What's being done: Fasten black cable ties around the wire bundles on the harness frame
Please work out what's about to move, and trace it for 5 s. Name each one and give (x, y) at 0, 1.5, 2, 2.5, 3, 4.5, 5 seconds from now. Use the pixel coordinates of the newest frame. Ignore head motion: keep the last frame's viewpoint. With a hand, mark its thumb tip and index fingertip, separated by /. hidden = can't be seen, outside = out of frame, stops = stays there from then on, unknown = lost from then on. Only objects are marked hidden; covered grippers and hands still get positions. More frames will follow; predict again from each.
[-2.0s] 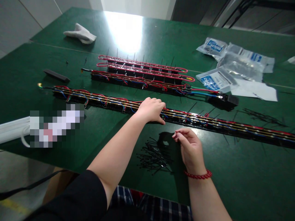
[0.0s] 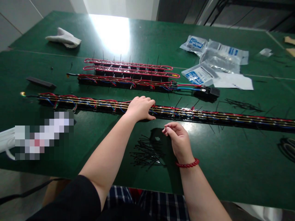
black cable tie: (163, 129) (163, 130) (163, 130) (163, 130) (164, 130) (163, 131) (162, 116)
left hand: (154, 118)/(153, 106) (154, 119)/(153, 106) (154, 119)/(153, 107) (154, 119)/(152, 106) (155, 119)/(155, 103) (141, 122)/(141, 121) (141, 121)/(141, 120)
right hand: (166, 127)/(165, 126) (167, 128)/(166, 126) (167, 128)/(166, 126) (167, 128)/(166, 126) (167, 128)/(166, 126) (166, 130)/(166, 127) (165, 116)/(165, 114)

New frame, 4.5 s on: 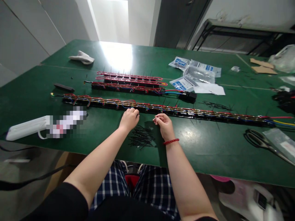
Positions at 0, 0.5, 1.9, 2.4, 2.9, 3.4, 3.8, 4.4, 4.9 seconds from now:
black cable tie: (153, 119) (152, 107) (155, 102) (154, 102) (155, 102) (155, 102) (155, 102) (154, 103) (152, 103)
right hand: (155, 118)/(156, 117) (154, 107)/(154, 106) (156, 101)/(155, 101) (156, 101)/(155, 101) (156, 101)/(155, 101) (156, 101)/(156, 101) (157, 101)/(157, 100) (155, 102)/(154, 101) (153, 102)/(151, 101)

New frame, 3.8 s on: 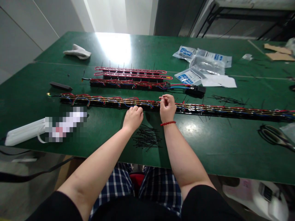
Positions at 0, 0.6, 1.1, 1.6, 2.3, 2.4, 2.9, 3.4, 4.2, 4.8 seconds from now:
black cable tie: (160, 99) (159, 100) (156, 100) (155, 101) (153, 103) (153, 104) (151, 105) stops
left hand: (142, 113)/(141, 113) (142, 113)/(141, 113) (142, 113)/(142, 113) (153, 111)/(149, 112) (149, 109)/(149, 111) (148, 109)/(149, 110) (148, 107)/(150, 107) (149, 108)/(151, 107) (148, 110)/(153, 107) (145, 109)/(149, 107)
right hand: (162, 98)/(162, 96) (160, 99)/(159, 97) (158, 99)/(156, 98) (157, 100)/(155, 99) (155, 101)/(153, 101) (155, 101)/(153, 101) (154, 102)/(152, 102) stops

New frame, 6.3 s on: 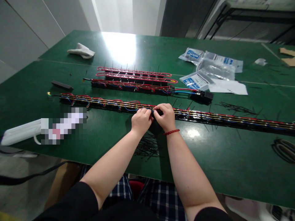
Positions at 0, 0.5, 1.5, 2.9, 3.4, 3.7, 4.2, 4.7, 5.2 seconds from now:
left hand: (150, 116)/(150, 115) (152, 112)/(154, 112) (154, 112)/(155, 113) (154, 111)/(153, 113) (155, 110)/(153, 112) (154, 109)/(153, 111) (154, 109)/(153, 110) (155, 111)/(156, 108) (155, 112)/(156, 110)

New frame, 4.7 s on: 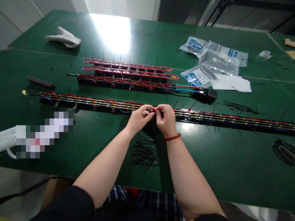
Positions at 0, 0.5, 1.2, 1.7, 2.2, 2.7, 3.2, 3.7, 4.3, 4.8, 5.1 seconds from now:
black cable tie: (155, 110) (155, 111) (154, 113) (153, 119) (150, 119) (151, 119) (153, 119) (152, 118) stops
left hand: (154, 114)/(154, 110) (154, 115)/(155, 112) (150, 117)/(154, 112) (150, 114)/(150, 112) (149, 112)/(151, 109) (149, 111)/(150, 112) (150, 111)/(151, 113) (150, 112)/(153, 111) (145, 110)/(148, 108) (130, 113)/(126, 100) (127, 110)/(126, 105)
right hand: (157, 110)/(155, 111) (158, 109)/(156, 111) (157, 114)/(154, 111) (157, 120)/(154, 121) (155, 121)/(151, 122) (156, 124)/(151, 125) (156, 120)/(155, 121) (152, 120)/(152, 122) (155, 117)/(157, 107) stops

